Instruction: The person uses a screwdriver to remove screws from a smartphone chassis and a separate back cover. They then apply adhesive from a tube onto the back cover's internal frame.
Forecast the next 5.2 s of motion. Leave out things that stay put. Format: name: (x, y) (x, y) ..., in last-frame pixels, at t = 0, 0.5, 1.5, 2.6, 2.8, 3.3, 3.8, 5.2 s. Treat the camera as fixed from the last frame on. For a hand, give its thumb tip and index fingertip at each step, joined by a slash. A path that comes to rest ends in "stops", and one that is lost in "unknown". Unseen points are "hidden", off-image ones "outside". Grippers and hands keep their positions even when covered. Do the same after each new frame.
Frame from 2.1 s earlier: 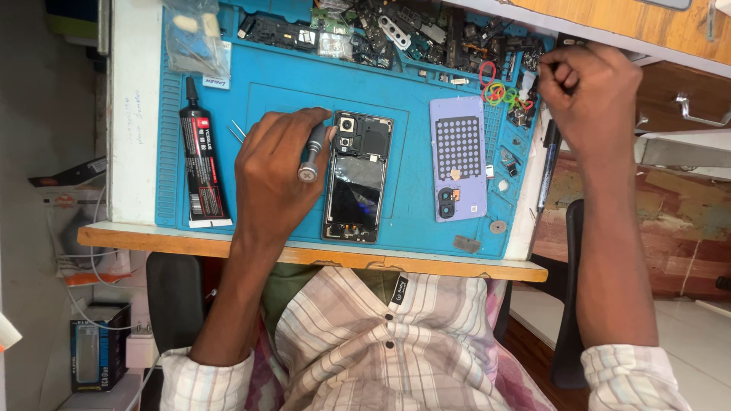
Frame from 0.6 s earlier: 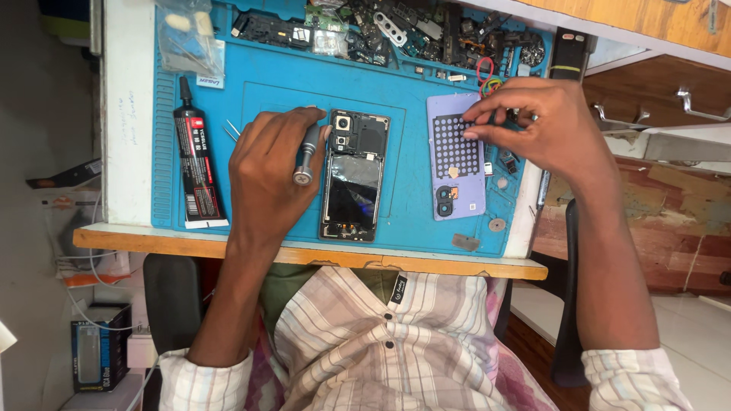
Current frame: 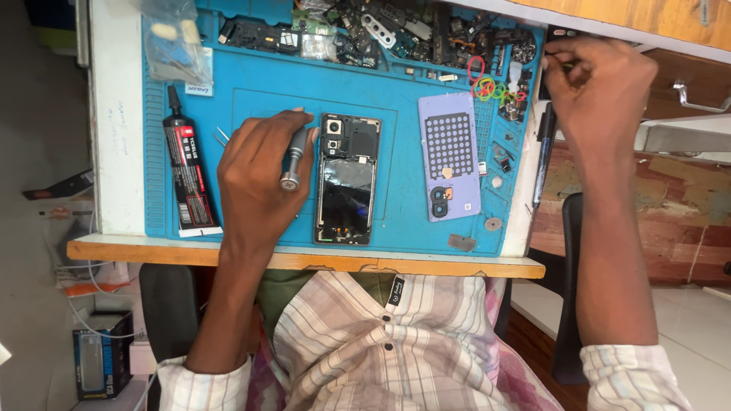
silver precision screwdriver: (295, 160) (293, 156) (293, 157) (292, 159) (296, 161) (339, 211) (360, 206) (494, 98)
left hand: (311, 134)/(304, 119) (309, 134)/(305, 117) (310, 133)/(304, 118) (310, 137)/(304, 119) (311, 135)/(306, 119) (376, 187)/(358, 169) (383, 223)/(358, 203) (368, 179)/(359, 170)
right hand: (556, 62)/(552, 45) (552, 63)/(551, 40) (554, 48)/(546, 47) (564, 53)/(560, 58) (481, 111)/(490, 101) (441, 157)/(444, 115) (408, 211)/(382, 178) (478, 110)/(531, 40)

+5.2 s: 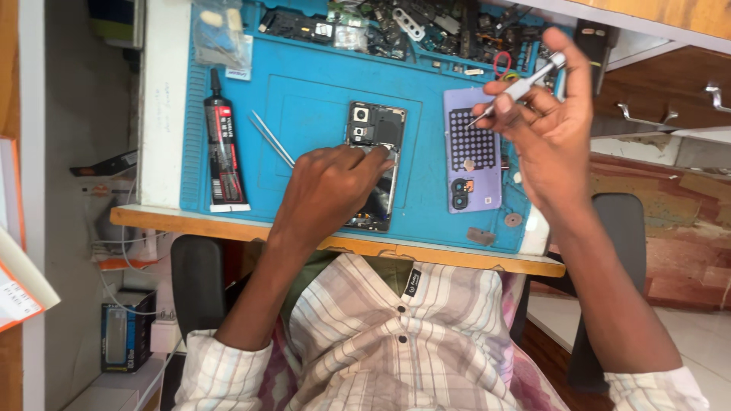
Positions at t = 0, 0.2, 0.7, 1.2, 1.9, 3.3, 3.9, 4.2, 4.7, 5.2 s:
silver precision screwdriver: (514, 92) (471, 94) (460, 98) (458, 99) (460, 98) (430, 101) (421, 103) (424, 101) (422, 103) (460, 82)
left hand: (388, 167)/(379, 158) (388, 168)/(392, 150) (395, 176)/(399, 140) (396, 175)/(398, 141) (395, 174)/(398, 143) (388, 191)/(389, 185) (388, 177)/(398, 160) (405, 171)/(398, 136) stops
right hand: (498, 103)/(552, 38) (460, 112)/(512, 44) (446, 112)/(501, 54) (445, 114)/(503, 55) (447, 111)/(505, 56) (432, 118)/(432, 69) (452, 95)/(408, 77) (426, 114)/(416, 74) (444, 101)/(407, 81) (462, 83)/(487, 21)

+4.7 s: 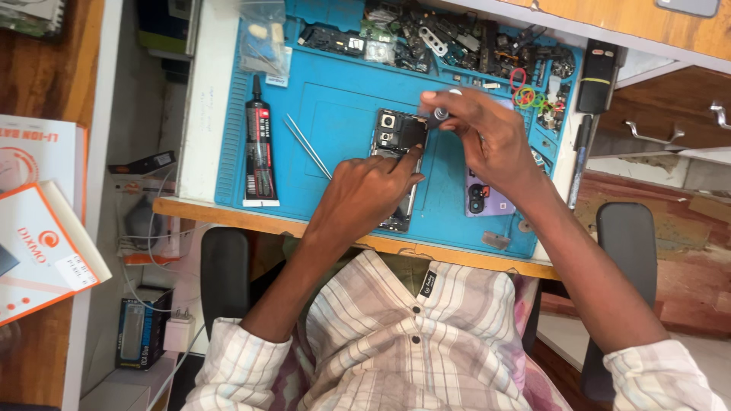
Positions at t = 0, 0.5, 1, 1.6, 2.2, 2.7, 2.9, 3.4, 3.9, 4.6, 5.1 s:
silver precision screwdriver: (439, 115) (473, 98) (552, 95) (520, 115) (493, 132) (488, 137) (489, 133) (451, 94) (437, 104) (421, 109) (423, 101)
left hand: (420, 180)/(416, 149) (419, 180)/(415, 148) (418, 180)/(415, 150) (443, 178)/(439, 149) (439, 174)/(439, 164) (434, 173)/(434, 163) (438, 181)/(422, 128) (424, 171)/(413, 151) (424, 170)/(414, 152) (424, 172)/(412, 159) (425, 180)/(410, 174)
right hand: (458, 116)/(427, 95) (474, 99)/(498, 46) (547, 97)/(604, 53) (512, 126)/(561, 67) (487, 146)/(542, 81) (479, 150)/(542, 87) (483, 143)/(551, 79) (441, 107)/(479, 48) (441, 114)/(456, 59) (432, 117)/(413, 86) (442, 110)/(421, 73)

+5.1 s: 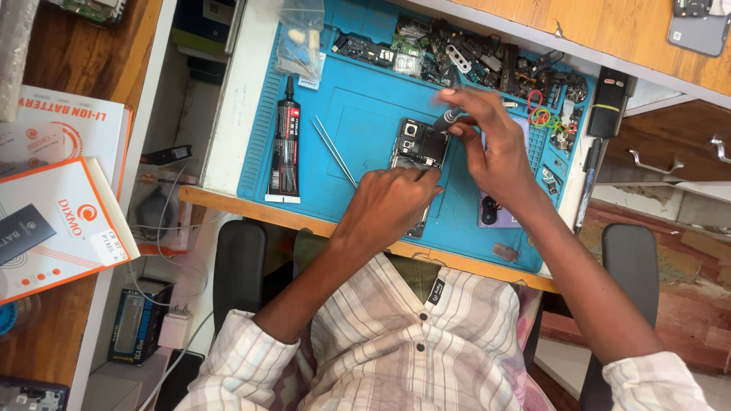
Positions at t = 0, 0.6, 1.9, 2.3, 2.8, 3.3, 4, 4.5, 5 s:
silver precision screwdriver: (448, 119) (450, 119) (447, 129) (489, 109) (470, 181) stops
left hand: (439, 193)/(424, 186) (440, 193)/(425, 185) (397, 141)/(389, 134) (407, 196)/(400, 119) (399, 226)/(418, 135) (321, 96)/(315, 80) (364, 137)/(353, 103) (407, 176)/(397, 113) (459, 207)/(465, 178)
right hand: (461, 129)/(447, 94) (462, 126)/(452, 92) (455, 133)/(447, 101) (475, 125)/(500, 72) (452, 192)/(461, 152) (403, 233)/(418, 184) (623, 2)/(621, 11) unknown

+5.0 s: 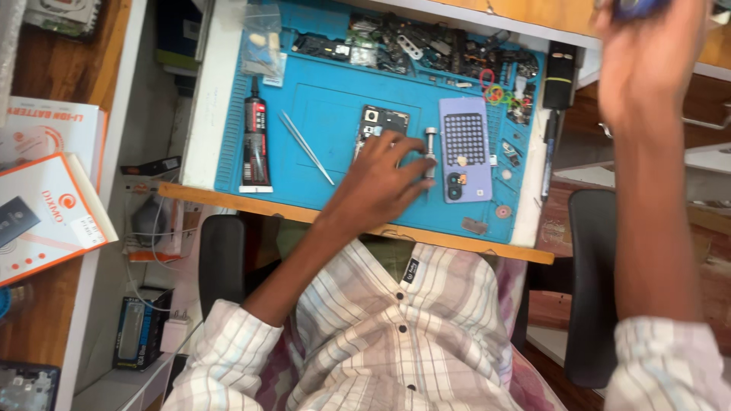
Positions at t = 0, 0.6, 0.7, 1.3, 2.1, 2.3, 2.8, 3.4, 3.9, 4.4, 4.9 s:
purple phone back cover: (465, 150) (465, 150) (467, 157) (490, 148) (382, 171) (326, 159) (264, 147) (256, 144) (266, 141) (265, 143) (274, 143)
blue and yellow electric rotary tool: (637, 9) (576, 153) (572, 153) (556, 173) (501, 186) (443, 236) (387, 280) (377, 285) (388, 273) stops
left hand: (427, 187)/(430, 160) (455, 159)/(444, 88) (453, 159)/(443, 84) (475, 148)/(461, 94) (354, 130)/(425, 105) (273, 112)/(372, 81) (222, 101)/(328, 65) (217, 100)/(309, 66) (222, 96)/(324, 65) (226, 95)/(333, 73) (242, 90)/(355, 82)
right hand: outside (540, 165)/(553, 165) (536, 167)/(551, 164) (514, 188)/(539, 171) (481, 192)/(478, 194) (436, 241)/(436, 215) (384, 270)/(370, 250) (369, 273)/(356, 250) (380, 262)/(368, 237) stops

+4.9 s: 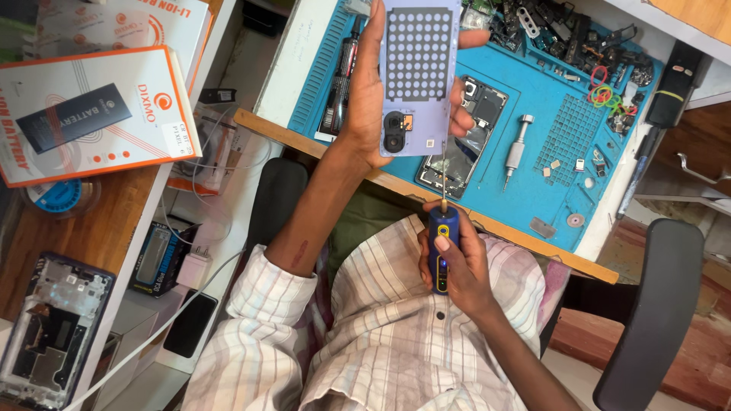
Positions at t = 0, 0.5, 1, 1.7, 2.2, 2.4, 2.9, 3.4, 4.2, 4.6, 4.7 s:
purple phone back cover: (417, 69) (422, 71) (420, 73) (437, 82) (450, 88) (454, 93) (461, 99) (472, 105) (468, 106) (469, 106) (473, 111)
blue and yellow electric rotary tool: (443, 249) (445, 251) (456, 247) (455, 246) (460, 239) (464, 237) (469, 234) (470, 241) (480, 230) (482, 226) (486, 222)
left hand: (369, 12)/(482, 36) (377, 21)/(481, 53) (377, 19)/(474, 57) (398, 26)/(487, 80) (407, 31)/(491, 95) (414, 37)/(492, 104) (427, 45)/(503, 106) (450, 65)/(500, 113) (495, 131)/(506, 115) (495, 132)/(508, 114) (497, 136)/(512, 118)
right hand: (440, 235)/(428, 207) (439, 235)/(429, 209) (446, 230)/(439, 208) (447, 228)/(440, 205) (455, 220)/(448, 197) (459, 218)/(451, 195) (466, 215)/(458, 193) (463, 222)/(460, 197) (474, 213)/(473, 188) (477, 207)/(476, 182) (480, 202)/(481, 179)

